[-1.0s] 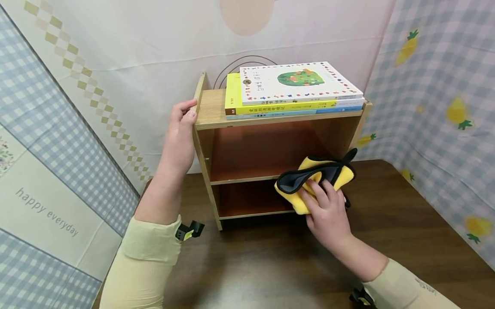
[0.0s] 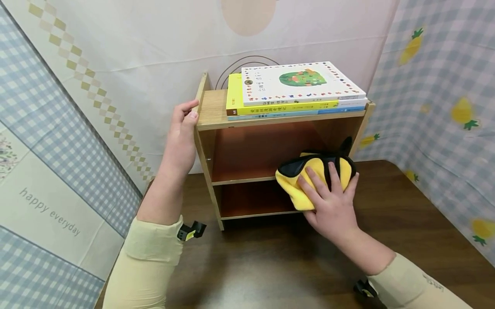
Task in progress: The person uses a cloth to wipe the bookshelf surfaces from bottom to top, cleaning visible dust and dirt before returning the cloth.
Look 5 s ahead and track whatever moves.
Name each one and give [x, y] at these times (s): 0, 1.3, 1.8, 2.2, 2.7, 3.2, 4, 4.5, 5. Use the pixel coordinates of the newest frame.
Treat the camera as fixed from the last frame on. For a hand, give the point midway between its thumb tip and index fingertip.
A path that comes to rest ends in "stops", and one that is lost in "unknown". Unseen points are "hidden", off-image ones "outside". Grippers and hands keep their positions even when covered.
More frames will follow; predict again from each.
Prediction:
yellow and black cloth: [315, 179] [304, 181] [290, 181] [276, 182] [259, 185] [243, 188] [239, 188] [236, 191] [235, 194]
right hand: [301, 189] [281, 196] [268, 196] [254, 198] unknown

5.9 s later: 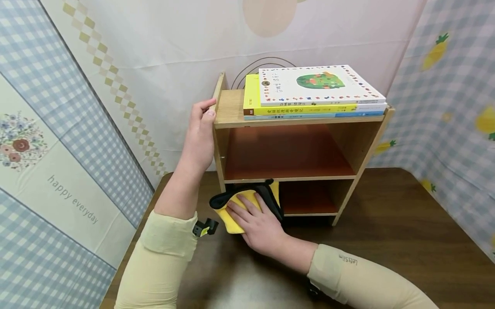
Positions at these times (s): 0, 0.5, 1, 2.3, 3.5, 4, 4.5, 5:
yellow and black cloth: [246, 204] [248, 209] [255, 207] [252, 209] [250, 207] [246, 208] [245, 208] [258, 205]
right hand: [235, 217] [239, 222] [244, 218] [261, 193] [247, 203] [245, 209] [248, 211] [262, 209]

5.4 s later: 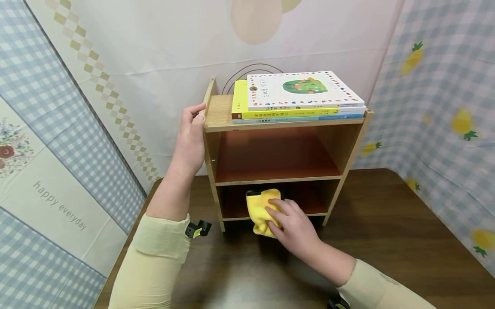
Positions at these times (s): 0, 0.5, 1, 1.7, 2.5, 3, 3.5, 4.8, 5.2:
yellow and black cloth: [265, 210] [273, 219] [280, 221] [295, 189] [306, 152] [309, 144] [329, 141] [326, 144] [322, 144]
right hand: [268, 216] [276, 226] [283, 233] [297, 203] [309, 164] [315, 146] [314, 147] [328, 157] [318, 155]

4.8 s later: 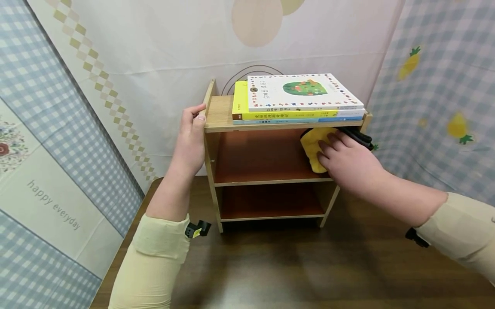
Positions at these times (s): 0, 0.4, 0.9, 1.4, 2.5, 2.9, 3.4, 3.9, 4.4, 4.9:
yellow and black cloth: [325, 146] [321, 146] [319, 146] [318, 148] [312, 157] [311, 158] [310, 159] [305, 159] [300, 160] [288, 160]
right hand: [327, 158] [318, 156] [312, 156] [309, 160] [302, 174] [299, 176] [295, 176] [289, 176] [283, 176] [272, 177]

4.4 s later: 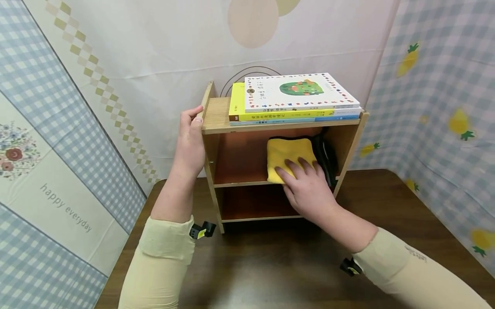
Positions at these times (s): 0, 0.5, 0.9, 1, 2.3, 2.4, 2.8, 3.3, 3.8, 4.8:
yellow and black cloth: [298, 160] [286, 160] [281, 161] [279, 161] [256, 162] [253, 163] [246, 164] [244, 163] [245, 159] [242, 157]
right hand: [282, 176] [271, 177] [264, 177] [262, 177] [238, 181] [236, 181] [228, 181] [229, 180] [231, 174] [236, 169]

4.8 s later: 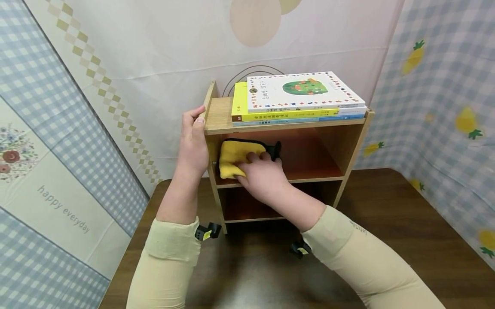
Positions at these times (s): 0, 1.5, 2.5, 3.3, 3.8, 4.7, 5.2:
yellow and black cloth: [244, 157] [234, 147] [221, 154] [228, 155] [230, 159] [235, 165] [234, 165]
right hand: [238, 170] [236, 141] [218, 151] [229, 164] [228, 171] [232, 181] [223, 183]

